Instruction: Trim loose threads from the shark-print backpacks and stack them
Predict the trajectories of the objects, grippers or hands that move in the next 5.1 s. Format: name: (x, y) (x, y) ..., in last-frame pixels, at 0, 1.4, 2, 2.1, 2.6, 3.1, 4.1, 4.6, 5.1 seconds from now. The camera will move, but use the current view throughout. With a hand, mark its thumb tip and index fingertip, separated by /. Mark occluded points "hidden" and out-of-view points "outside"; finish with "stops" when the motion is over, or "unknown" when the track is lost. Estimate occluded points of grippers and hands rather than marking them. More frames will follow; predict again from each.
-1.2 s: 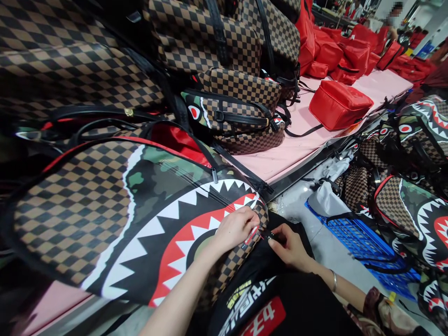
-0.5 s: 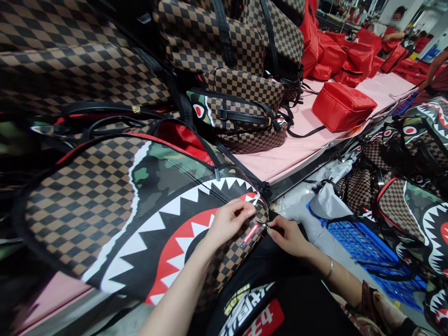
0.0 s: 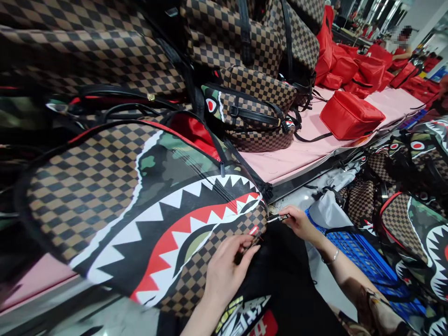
checkered shark-print backpack: (150, 210) (152, 216) (152, 219) (152, 220) (152, 219) (152, 217) (151, 217) stops
red-handled thread snips: (281, 217) (269, 220) (261, 230) (261, 230) (261, 231) (259, 236) (249, 273) (275, 236) (277, 214)
left hand: (258, 249)/(254, 239) (236, 248)/(237, 251) (236, 246)/(238, 252) (235, 247)/(238, 253) (233, 248)/(236, 255) (233, 248)/(236, 256) (231, 252)/(234, 257) (243, 258)/(245, 250) (254, 282)/(254, 295)
right hand: (283, 219)/(278, 216) (270, 220)/(264, 222) (262, 228)/(256, 232) (261, 229)/(256, 233) (263, 230)/(258, 232) (261, 237)/(254, 239) (245, 265)/(242, 269) (277, 232)/(273, 228) (270, 224)/(272, 219)

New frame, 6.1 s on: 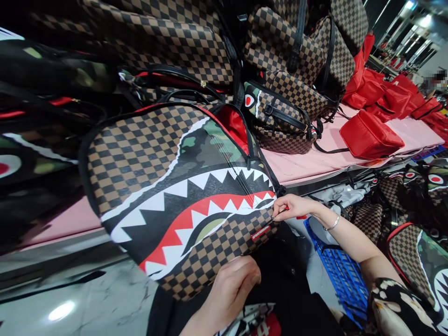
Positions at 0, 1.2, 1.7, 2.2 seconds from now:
checkered shark-print backpack: (183, 193) (181, 207) (180, 188) (182, 187)
red-handled thread snips: (283, 210) (256, 186) (228, 143) (220, 141)
left hand: (254, 273)/(256, 287) (243, 251)/(252, 241) (198, 129)/(200, 132) (188, 132)/(194, 135)
right hand: (276, 223)/(276, 220) (259, 186)/(257, 182) (232, 146)/(229, 144) (224, 143)/(221, 142)

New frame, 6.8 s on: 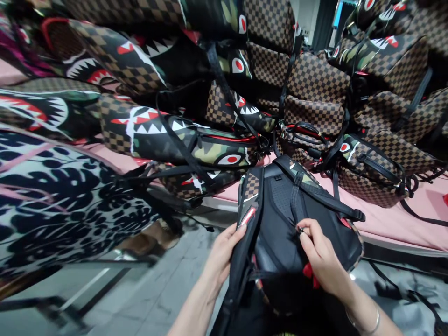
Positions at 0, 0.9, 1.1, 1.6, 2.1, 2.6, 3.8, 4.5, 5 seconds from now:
checkered shark-print backpack: (300, 229) (296, 225) (295, 224) (293, 224) (289, 224) (291, 221) (293, 223) (280, 224) (273, 222)
red-handled thread snips: (300, 238) (275, 216) (275, 215) (272, 212) (273, 224) (262, 233) (256, 227) (260, 200) (254, 205)
left hand: (250, 227)/(250, 221) (259, 231)/(257, 221) (258, 231)/(257, 221) (258, 230)/(257, 221) (252, 239)/(252, 225) (240, 233)/(239, 235) (232, 230)/(232, 240) (240, 231)/(246, 217) (237, 232)/(247, 214)
right hand: (301, 236)/(297, 230) (269, 218)/(269, 217) (271, 217)/(271, 217) (265, 216)/(266, 216) (270, 226)/(270, 223) (263, 239)/(263, 234) (257, 229)/(257, 226) (259, 204)/(256, 200) (256, 205)/(254, 203)

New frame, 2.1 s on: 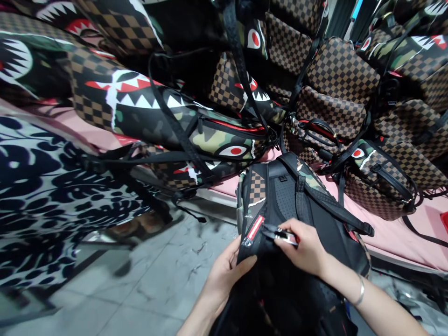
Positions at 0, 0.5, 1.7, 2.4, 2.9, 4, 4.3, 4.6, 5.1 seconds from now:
checkered shark-print backpack: (301, 238) (303, 235) (305, 237) (292, 238) (284, 235) (281, 237) (283, 239) (289, 238) (296, 238)
red-handled thread snips: (283, 236) (269, 245) (263, 238) (268, 205) (261, 210) (258, 216) (255, 222) (279, 208) (274, 215)
left hand: (259, 254)/(257, 233) (247, 246)/(241, 244) (236, 241)/(235, 252) (246, 244)/(252, 224) (242, 244)/(253, 219) (246, 244)/(254, 219) (246, 244)/(254, 219) (248, 237)/(236, 214) (258, 225)/(258, 229)
right hand: (279, 238)/(279, 234) (271, 254)/(270, 246) (265, 242)/(264, 237) (267, 209)/(263, 205) (265, 211)/(261, 208) (258, 219)/(256, 217) (255, 225)/(253, 224) (268, 200)/(268, 197) (257, 216)/(269, 220)

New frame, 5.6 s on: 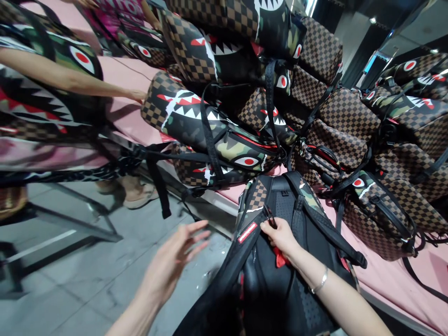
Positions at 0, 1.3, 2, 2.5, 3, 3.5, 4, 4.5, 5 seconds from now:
checkered shark-print backpack: (288, 254) (284, 246) (284, 254) (298, 252) (303, 258) (304, 254) (307, 256) (303, 256) (298, 252)
red-handled thread snips: (273, 227) (265, 219) (259, 220) (292, 301) (289, 293) (275, 293) (268, 300) (234, 330) (230, 315)
left hand: (195, 226)/(208, 232) (243, 246)/(247, 227) (237, 248)/(248, 245) (268, 260)/(269, 236) (259, 296)/(266, 275) (241, 295)/(236, 301) (235, 291)/(231, 312) (252, 262)/(248, 261) unknown
right hand: (259, 224)/(268, 230) (266, 220)/(268, 217) (255, 224)/(258, 224) (272, 312)/(274, 286) (269, 302)/(272, 294) (279, 298)/(275, 289) (276, 303)/(271, 306) (230, 329)/(233, 298) (245, 306)/(239, 301)

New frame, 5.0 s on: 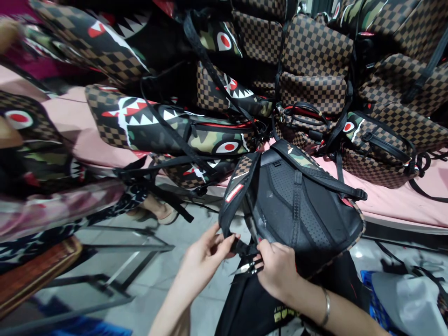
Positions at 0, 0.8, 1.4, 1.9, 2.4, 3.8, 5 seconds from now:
red-handled thread snips: (252, 266) (263, 238) (263, 238) (263, 239) (267, 237) (267, 267) (269, 242)
right hand: (263, 257)/(257, 256) (264, 238)/(261, 238) (265, 239)/(263, 237) (263, 244)/(263, 244) (267, 235)/(268, 237) (262, 253)/(258, 250) (271, 242)/(264, 244)

